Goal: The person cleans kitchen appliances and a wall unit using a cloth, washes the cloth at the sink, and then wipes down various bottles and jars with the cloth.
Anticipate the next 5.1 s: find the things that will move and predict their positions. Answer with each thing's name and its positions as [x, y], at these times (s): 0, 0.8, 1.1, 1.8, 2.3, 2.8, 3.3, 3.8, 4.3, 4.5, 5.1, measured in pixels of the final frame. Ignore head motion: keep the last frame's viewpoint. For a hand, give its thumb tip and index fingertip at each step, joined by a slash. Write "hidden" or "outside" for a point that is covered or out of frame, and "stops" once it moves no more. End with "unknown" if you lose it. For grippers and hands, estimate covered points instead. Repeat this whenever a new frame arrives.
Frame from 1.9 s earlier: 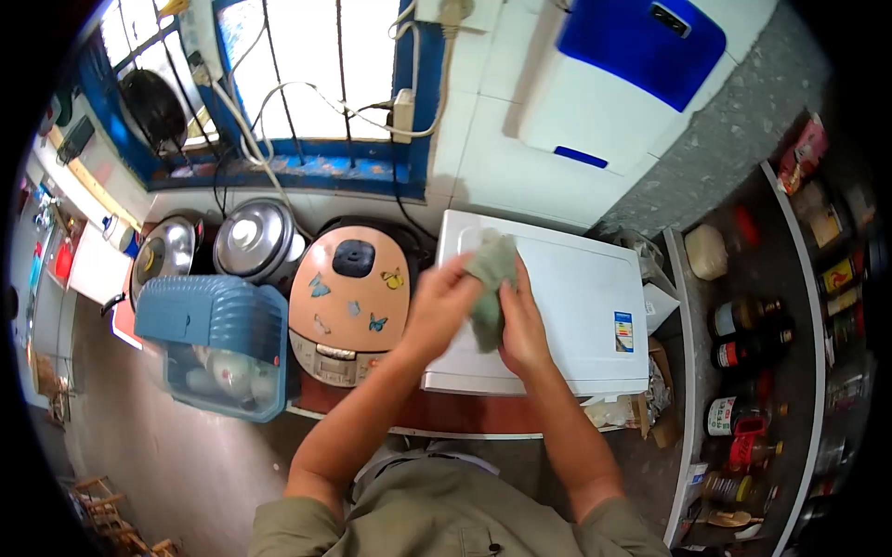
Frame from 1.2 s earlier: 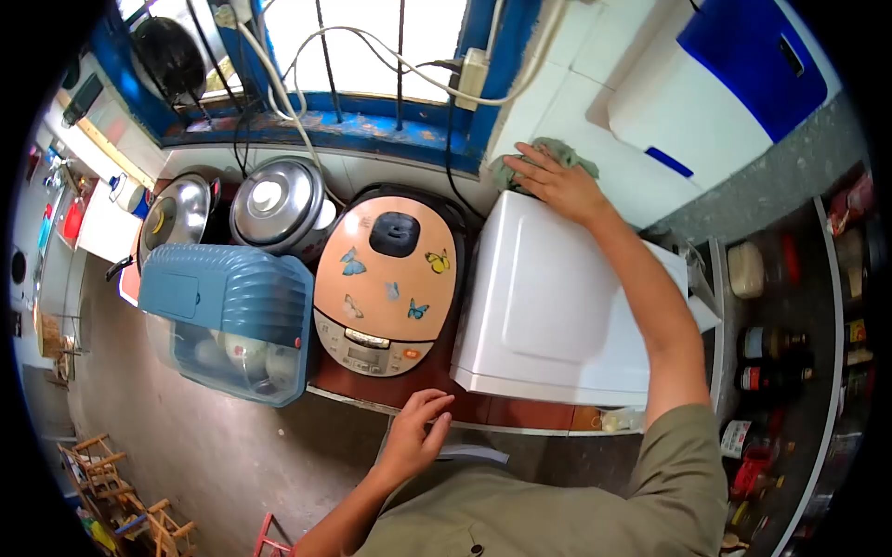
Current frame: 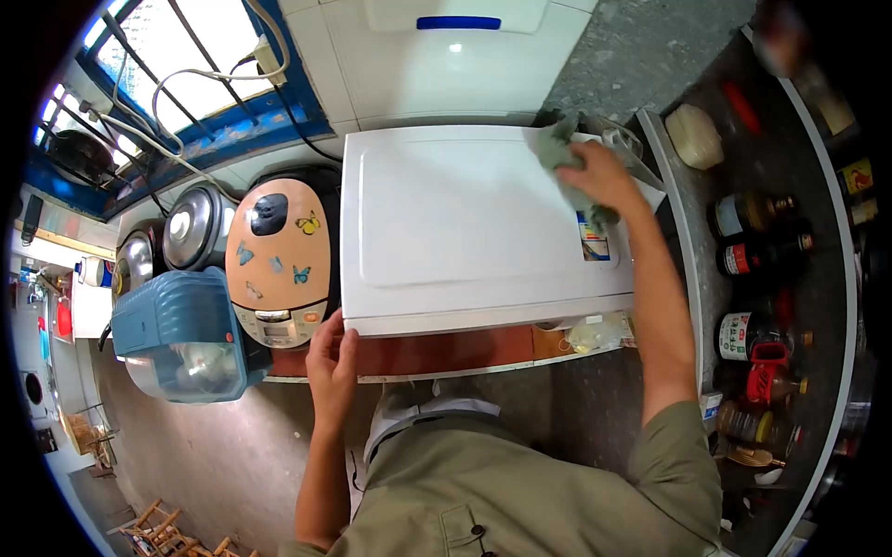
gray-green cleaning cloth: [564, 156] [455, 206] [343, 334] [256, 380] [246, 380] [215, 422] [500, 442] [676, 283] [673, 271] [669, 276] [361, 417]
blue dish storage box with clear lid: [181, 334] [181, 334] [181, 334] [178, 333] [177, 344] [138, 369] [214, 283] [484, 182] [506, 167] [514, 159] [469, 161]
left hand: [351, 333]/[345, 313] [352, 328]/[341, 310] [285, 386]/[282, 367] [144, 354]/[151, 346] [143, 360]/[150, 352] [95, 412]/[96, 398] [102, 319]/[111, 295] [261, 178]/[287, 165] [310, 156]/[339, 157] [300, 165]/[334, 177] [310, 417]/[331, 397]
right hand: [571, 163]/[574, 142] [464, 222]/[466, 202] [369, 355]/[355, 335] [237, 344]/[246, 342] [230, 354]/[234, 350] [190, 390]/[187, 375] [476, 344]/[457, 296] [691, 205]/[669, 195] [688, 187]/[668, 173] [697, 200]/[678, 189] [356, 365]/[353, 378]

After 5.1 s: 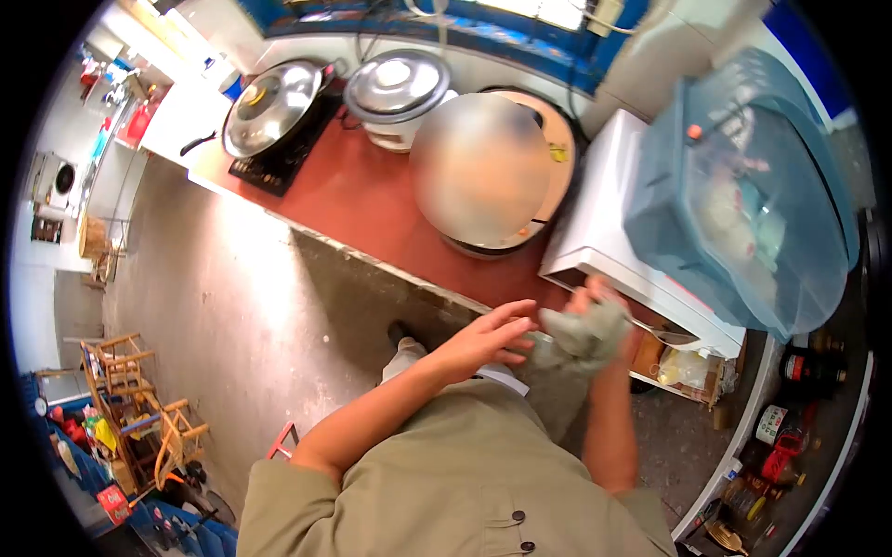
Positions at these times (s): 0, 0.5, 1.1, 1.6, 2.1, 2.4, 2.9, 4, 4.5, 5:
gray-green cleaning cloth: [583, 338] [259, 300] [172, 270] [122, 249] [107, 206] [101, 207] [90, 195] [91, 152] [104, 128] [115, 113]
chrome faucet lever handle: hidden hidden hidden hidden hidden hidden hidden [99, 109] [109, 98] [116, 93]
left hand: [521, 320]/[531, 311] [247, 309]/[258, 305] [165, 283]/[172, 278] [123, 270]/[125, 258] [111, 219]/[114, 216] [97, 221]/[101, 217] [86, 205]/[89, 201] [89, 153]/[93, 149] [103, 127]/[106, 125] [114, 111]/[117, 110]
right hand: [610, 290]/[599, 300] [273, 252]/[271, 255] [173, 236]/[174, 237] [117, 229]/[118, 231] [101, 192]/[102, 191] [103, 188]/[103, 188] [93, 181]/[92, 182] [100, 127]/[102, 126] [112, 98]/[115, 101] [115, 98]/[116, 100]

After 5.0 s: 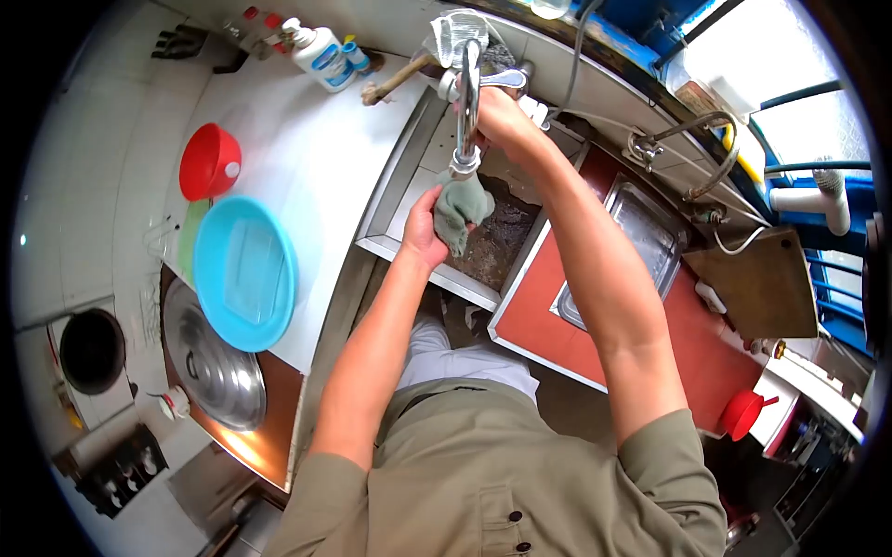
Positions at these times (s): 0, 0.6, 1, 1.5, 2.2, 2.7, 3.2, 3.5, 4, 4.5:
gray-green cleaning cloth: [461, 209] [447, 168] [459, 164] [444, 171] [478, 176] [503, 197] [466, 174] [472, 171] hidden hidden
left hand: [437, 184]/[459, 182] [429, 136]/[466, 167] [464, 157]/[483, 163] [429, 126]/[467, 145] [434, 152]/[445, 154] [315, 143]/[288, 145] [451, 144]/[478, 158] [468, 148]/[489, 158] [460, 138]/[485, 157] [467, 160]/[474, 164]
right hand: [459, 101]/[464, 116] [442, 180]/[457, 171] [440, 153]/[453, 156] [434, 177]/[439, 170] [493, 145]/[483, 150] [532, 172]/[515, 171] [466, 161]/[471, 164] [457, 161]/[466, 163] [456, 174]/[462, 165] [473, 155]/[465, 162]

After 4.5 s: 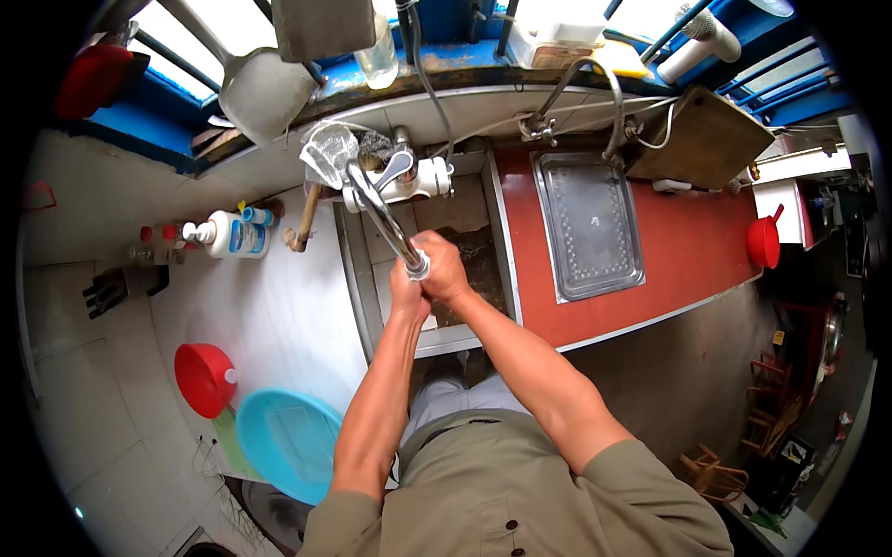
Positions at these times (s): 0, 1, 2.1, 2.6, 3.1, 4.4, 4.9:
gray-green cleaning cloth: hidden hidden [398, 292] [401, 314] [426, 297] hidden [348, 307]
chrome faucet lever handle: [392, 170] [392, 170] [392, 168] [410, 182] stops
left hand: [408, 246]/[416, 244] [396, 250]/[424, 240] [364, 265]/[413, 261] [358, 291]/[413, 280] [403, 288]/[427, 277] [366, 280]/[388, 275] [319, 297]/[328, 282]
right hand: [412, 244]/[408, 251] [398, 270]/[407, 250] [409, 172]/[373, 189] [454, 160]/[404, 190] [412, 305]/[419, 284] [374, 286]/[376, 289] [358, 288]/[353, 283]

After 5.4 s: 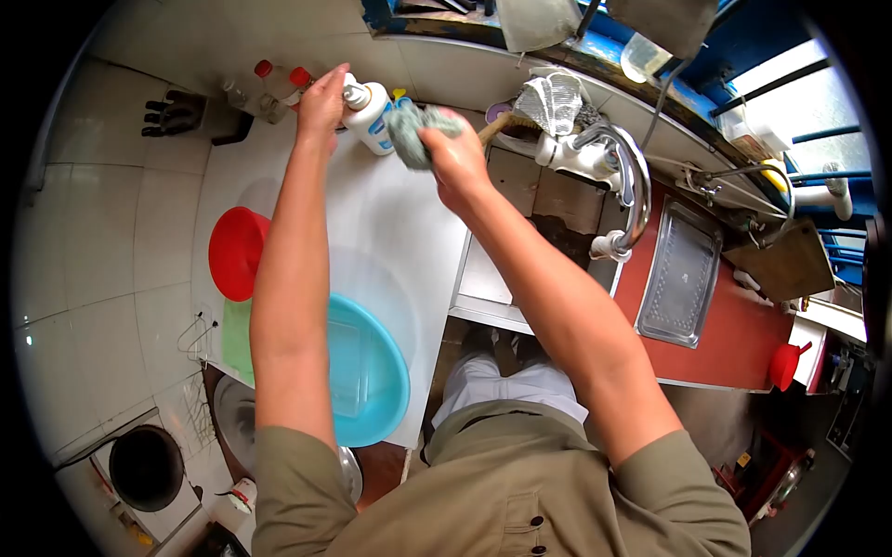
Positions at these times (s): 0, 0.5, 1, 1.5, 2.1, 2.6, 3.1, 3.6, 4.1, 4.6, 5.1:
gray-green cleaning cloth: [417, 134] [375, 110] [438, 187] [569, 237] [608, 267] [605, 249] [582, 263] [582, 262] [569, 261] [555, 260] [551, 267]
left hand: [339, 68]/[343, 66] [347, 72]/[352, 71] [339, 145]/[351, 142] [570, 253]/[575, 249] [587, 271]/[587, 261] [585, 244]/[593, 251] [569, 255]/[581, 251] [571, 249]/[585, 246] [568, 245]/[585, 240] [558, 229]/[588, 234] [546, 211]/[568, 211]
right hand: [422, 133]/[428, 114] [378, 112]/[387, 85] [449, 180]/[452, 155] [576, 241]/[566, 234] [660, 236]/[643, 233] [592, 256]/[594, 256] [645, 206]/[623, 200] [627, 240]/[617, 219] [572, 239]/[578, 226] [555, 258]/[557, 243] [554, 273]/[561, 244]

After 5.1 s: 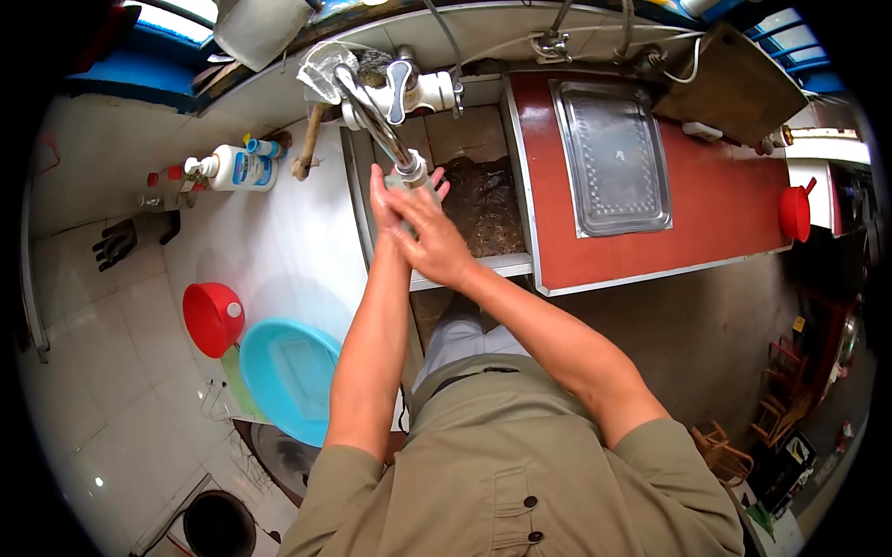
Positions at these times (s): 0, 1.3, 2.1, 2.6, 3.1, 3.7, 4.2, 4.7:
gray-green cleaning cloth: [407, 216] [390, 199] [431, 169] hidden hidden [400, 227] [411, 226] hidden
left hand: [383, 167]/[411, 153] [367, 175]/[402, 157] [392, 168]/[429, 157] [394, 169]/[422, 162] [413, 185]/[432, 184] [368, 199]/[401, 205] [395, 204]/[422, 185] [413, 184]/[438, 179]
right hand: [399, 222]/[394, 192] [382, 204]/[388, 186] [434, 125]/[422, 136] [399, 193]/[407, 169] [421, 186]/[425, 188] [436, 69]/[386, 98] [413, 225]/[418, 203] [417, 195]/[422, 199]

